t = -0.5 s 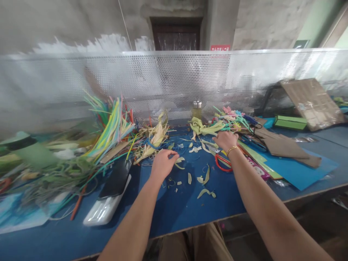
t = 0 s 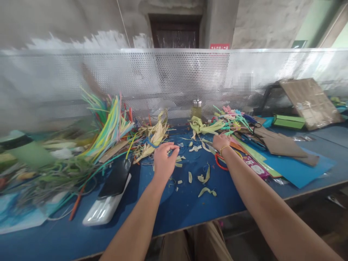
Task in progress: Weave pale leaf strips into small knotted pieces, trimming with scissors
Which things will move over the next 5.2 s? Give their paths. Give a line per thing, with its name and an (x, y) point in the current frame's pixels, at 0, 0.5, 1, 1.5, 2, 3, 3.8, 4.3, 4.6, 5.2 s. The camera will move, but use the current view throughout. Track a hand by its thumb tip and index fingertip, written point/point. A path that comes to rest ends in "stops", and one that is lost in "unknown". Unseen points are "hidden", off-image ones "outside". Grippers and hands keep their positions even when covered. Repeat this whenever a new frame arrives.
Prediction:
long pale leaf strip: (210, 130) (200, 129) (174, 147) (183, 156) (182, 157) (216, 143) hidden hidden hidden hidden
pale green leaf strip: hidden hidden hidden hidden hidden hidden (188, 139) (179, 149) (177, 151) (181, 149)
left hand: (177, 149)/(178, 150) (184, 151)/(183, 149) (176, 147)/(173, 150) (185, 152)/(181, 154) (185, 151)/(180, 155) (181, 150)/(181, 154) (179, 150)/(178, 147) (178, 148)/(177, 150) (176, 147)/(176, 150) (182, 152)/(178, 152)
right hand: (216, 142)/(215, 141) (206, 133)/(204, 131) (182, 154)/(180, 151) (182, 149)/(186, 152) (182, 150)/(183, 152) (212, 142)/(213, 142) (194, 141)/(188, 139) (182, 151)/(181, 148) (179, 156)/(182, 153) (183, 150)/(185, 149)

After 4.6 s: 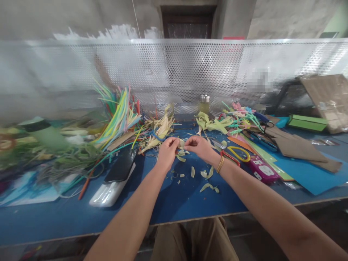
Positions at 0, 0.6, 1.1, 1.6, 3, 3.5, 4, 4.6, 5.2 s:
scissors with red and yellow handles: (231, 154) (231, 154) (231, 154) (231, 154) (227, 157) (224, 162) (202, 164) (203, 163) (205, 165)
left hand: (181, 140)/(181, 143) (187, 146)/(183, 145) (181, 144)/(180, 146) (183, 144)/(178, 142) (185, 148)/(183, 142) (186, 145)/(184, 139) (187, 144)/(183, 138) (191, 147)/(184, 138) (191, 148)/(185, 138)
right hand: (183, 149)/(186, 147) (187, 143)/(189, 143) (187, 145)/(185, 147) (185, 146)/(184, 146) (229, 156)/(231, 147) (221, 173)/(218, 156) (198, 170)/(201, 158) stops

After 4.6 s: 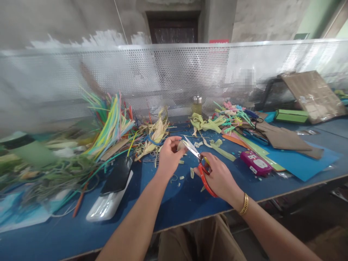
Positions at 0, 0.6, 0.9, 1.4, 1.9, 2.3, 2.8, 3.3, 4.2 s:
scissors with red and yellow handles: (201, 163) (203, 165) (204, 166) (205, 168) (206, 168) (221, 149) (230, 154) stops
left hand: (188, 148)/(181, 140) (188, 150)/(181, 140) (187, 150)/(181, 139) (188, 154)/(183, 141) (188, 155)/(184, 141) (186, 150)/(182, 145) (185, 153)/(182, 147) (178, 147)/(176, 144) (182, 147)/(180, 149)
right hand: (196, 169)/(200, 157) (197, 171)/(200, 159) (199, 172)/(200, 160) (199, 176)/(201, 162) (201, 175)/(202, 162) (219, 152)/(225, 145) (188, 153)/(190, 145) (184, 146)/(187, 144) (184, 146)/(186, 144)

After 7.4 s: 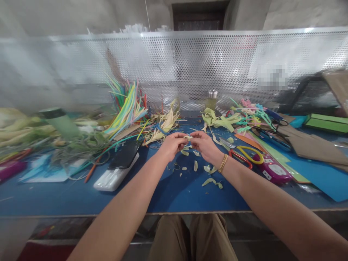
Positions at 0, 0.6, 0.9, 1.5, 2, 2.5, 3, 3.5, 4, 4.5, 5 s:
left hand: (190, 141)/(186, 137) (186, 140)/(184, 136) (187, 137)/(185, 136) (190, 138)/(187, 137) (189, 137)/(186, 136) (190, 138)/(187, 138) (187, 139)/(187, 135) (185, 132)/(186, 135) (190, 143)/(187, 140) stops
right hand: (190, 139)/(192, 136) (188, 138)/(187, 138) (189, 138)/(189, 140) (191, 138)/(191, 139) (190, 137)/(192, 136) (188, 138)/(191, 138) (190, 137)/(191, 135) (193, 139)/(190, 138) (193, 141)/(189, 141) stops

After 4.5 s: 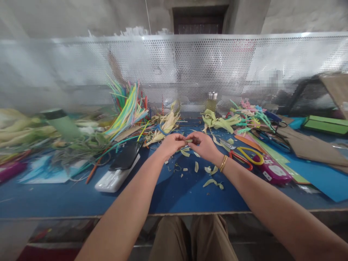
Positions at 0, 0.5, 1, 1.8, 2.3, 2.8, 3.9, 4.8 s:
left hand: (189, 144)/(186, 143) (189, 143)/(188, 143) (187, 145)/(187, 147) (191, 142)/(191, 146) (193, 141)/(191, 143) (193, 140)/(189, 137) (189, 136)/(188, 135) (190, 133)/(186, 143)
right hand: (189, 144)/(186, 141) (189, 142)/(189, 141) (189, 143)/(187, 141) (188, 140)/(189, 142) (190, 137)/(193, 142) (192, 134)/(194, 139) (191, 136)/(192, 135) (190, 137)/(193, 137)

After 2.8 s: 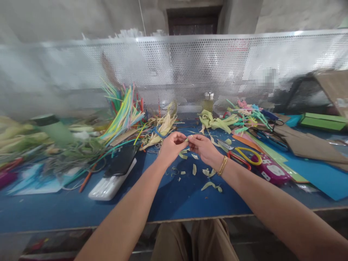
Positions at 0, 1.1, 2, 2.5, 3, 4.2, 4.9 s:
pale green leaf strip: (187, 140) (186, 138) (186, 138) (187, 137) (186, 133) (186, 140) (186, 139)
left hand: (190, 142)/(186, 140) (185, 138)/(184, 138) stops
right hand: (188, 137)/(191, 141) (187, 138)/(188, 138) (186, 140)/(189, 140) (189, 136)/(191, 137) (187, 139)/(186, 135) (186, 142)/(188, 144) (187, 139)/(189, 144)

